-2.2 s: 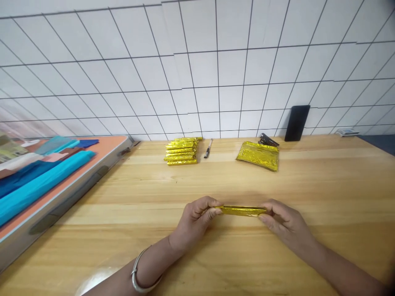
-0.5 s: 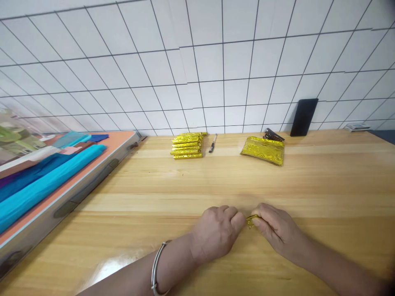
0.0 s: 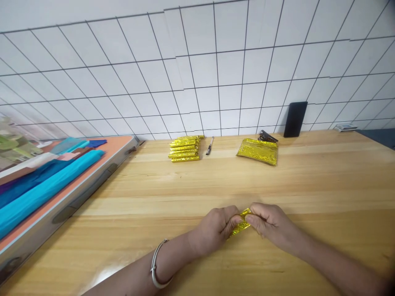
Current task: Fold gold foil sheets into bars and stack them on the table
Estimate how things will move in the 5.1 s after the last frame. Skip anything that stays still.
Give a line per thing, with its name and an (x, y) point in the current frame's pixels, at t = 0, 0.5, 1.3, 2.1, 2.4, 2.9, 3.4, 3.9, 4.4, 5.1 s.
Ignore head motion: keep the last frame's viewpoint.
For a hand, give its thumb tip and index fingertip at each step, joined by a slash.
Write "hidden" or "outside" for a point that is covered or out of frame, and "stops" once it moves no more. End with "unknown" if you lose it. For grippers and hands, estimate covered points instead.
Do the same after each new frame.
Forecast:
folded gold foil strip: (241, 224) (245, 236) (236, 213) (234, 214) (222, 203) (221, 209) (217, 208) (221, 203) (226, 202) (231, 198)
left hand: (241, 217)/(234, 228) (247, 230)/(243, 235) (227, 203)/(225, 206) (227, 210)/(229, 204) (218, 201)/(225, 208) (210, 191)/(211, 206) (204, 183)/(206, 198) (215, 189)/(215, 202) (222, 196)/(218, 210) (231, 206)/(227, 214)
right hand: (247, 216)/(259, 228) (248, 224)/(255, 234) (251, 216)/(255, 224) (239, 215)/(246, 225) (226, 202)/(231, 213) (225, 208)/(230, 219) (221, 207)/(227, 218) (224, 202)/(227, 212) (228, 199)/(227, 207) (235, 197)/(234, 206)

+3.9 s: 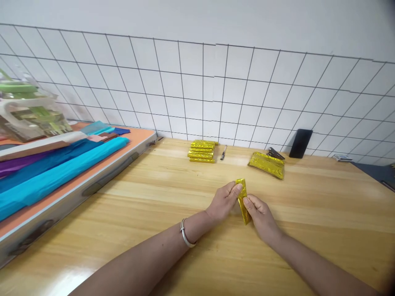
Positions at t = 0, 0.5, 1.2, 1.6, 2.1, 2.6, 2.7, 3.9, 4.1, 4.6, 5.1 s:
folded gold foil strip: (243, 201) (247, 201) (251, 199) (254, 201) (254, 199) (248, 208) (248, 208) (244, 214) (246, 211) (249, 203) (247, 197)
left hand: (242, 187)/(238, 200) (245, 195)/(239, 207) (253, 204)/(246, 212) (258, 211)/(251, 218) (259, 215)/(250, 222) (250, 201)/(242, 208) (249, 201)/(240, 208) (239, 196)/(233, 199) (240, 197)/(235, 201) (252, 206)/(248, 203) (240, 190)/(236, 190)
right hand: (245, 201)/(245, 210) (249, 199)/(245, 206) (256, 197)/(251, 206) (260, 199)/(256, 209) (258, 199)/(256, 208) (252, 206)/(247, 213) (251, 206)/(246, 214) (246, 212)/(248, 220) (248, 209)/(251, 217) (252, 208)/(252, 215) (255, 203)/(254, 210)

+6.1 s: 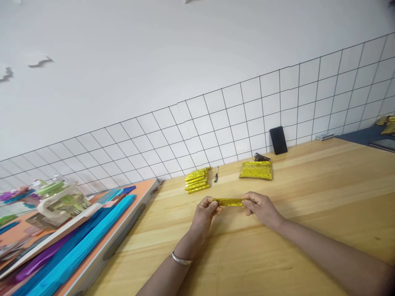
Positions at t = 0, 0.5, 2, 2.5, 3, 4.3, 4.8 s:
folded gold foil strip: (231, 202) (227, 208) (232, 214) (235, 213) hidden (221, 216) hidden
left hand: (217, 201)/(215, 204) (214, 200)/(214, 201) (218, 218)/(222, 221) (234, 231)/(232, 217) (244, 237)/(241, 213) (229, 191)/(233, 187) (231, 195)/(231, 189)
right hand: (244, 202)/(242, 203) (239, 215)/(241, 217) (249, 214)/(250, 217) (253, 218)/(252, 222) (227, 208)/(225, 206) (230, 189)/(223, 191) (230, 193)/(227, 195)

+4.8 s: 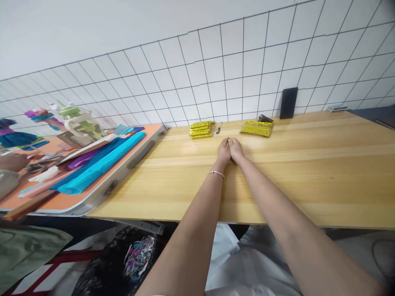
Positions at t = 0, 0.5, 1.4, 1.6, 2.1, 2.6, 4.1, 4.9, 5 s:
left hand: (231, 142)/(232, 138) (230, 153)/(230, 148) (229, 145)/(228, 137) (232, 139)/(230, 133) (232, 145)/(228, 134) (231, 143)/(229, 135) (229, 144)/(230, 140) (224, 144)/(224, 143) (221, 144)/(221, 145)
right hand: (230, 140)/(227, 142) (224, 152)/(225, 148) (232, 150)/(234, 143) (234, 149)/(235, 143) (224, 128)/(222, 134) (225, 130)/(224, 137) (228, 144)/(229, 141) unknown

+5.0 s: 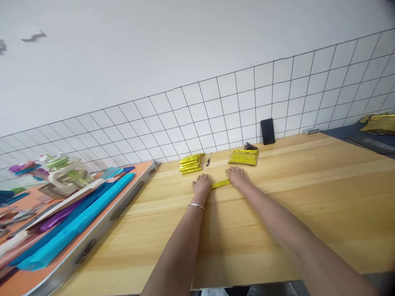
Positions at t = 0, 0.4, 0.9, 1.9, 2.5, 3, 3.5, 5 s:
folded gold foil strip: (220, 184) (219, 184) (219, 184) (233, 180) (218, 182) (221, 182) (228, 179) (222, 185)
left hand: (209, 178)/(209, 178) (208, 179)/(209, 179) (214, 178)/(214, 171) (227, 195)/(229, 183) (216, 199)/(220, 184) (211, 195)/(216, 185) (227, 197)/(228, 179) (210, 184)/(214, 180)

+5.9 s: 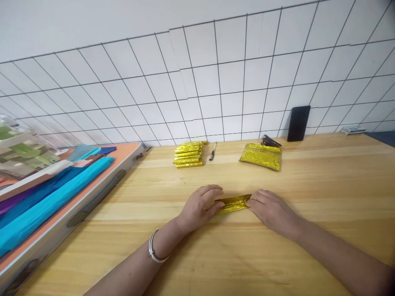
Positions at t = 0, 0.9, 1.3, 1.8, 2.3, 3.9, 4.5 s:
folded gold foil strip: (234, 203) (234, 201) (233, 202) (234, 202) (235, 201) (234, 203) (231, 217)
left hand: (221, 204)/(224, 196) (219, 211)/(224, 209) (218, 208)/(220, 211) (218, 209)/(219, 211) (221, 211)/(230, 211) (227, 228)/(231, 221) (227, 223)/(225, 217)
right hand: (254, 205)/(248, 208) (251, 205)/(249, 207) (251, 203)/(252, 208) (249, 203)/(254, 205) (252, 202)/(254, 201) (264, 214)/(254, 218) (248, 293)/(240, 284)

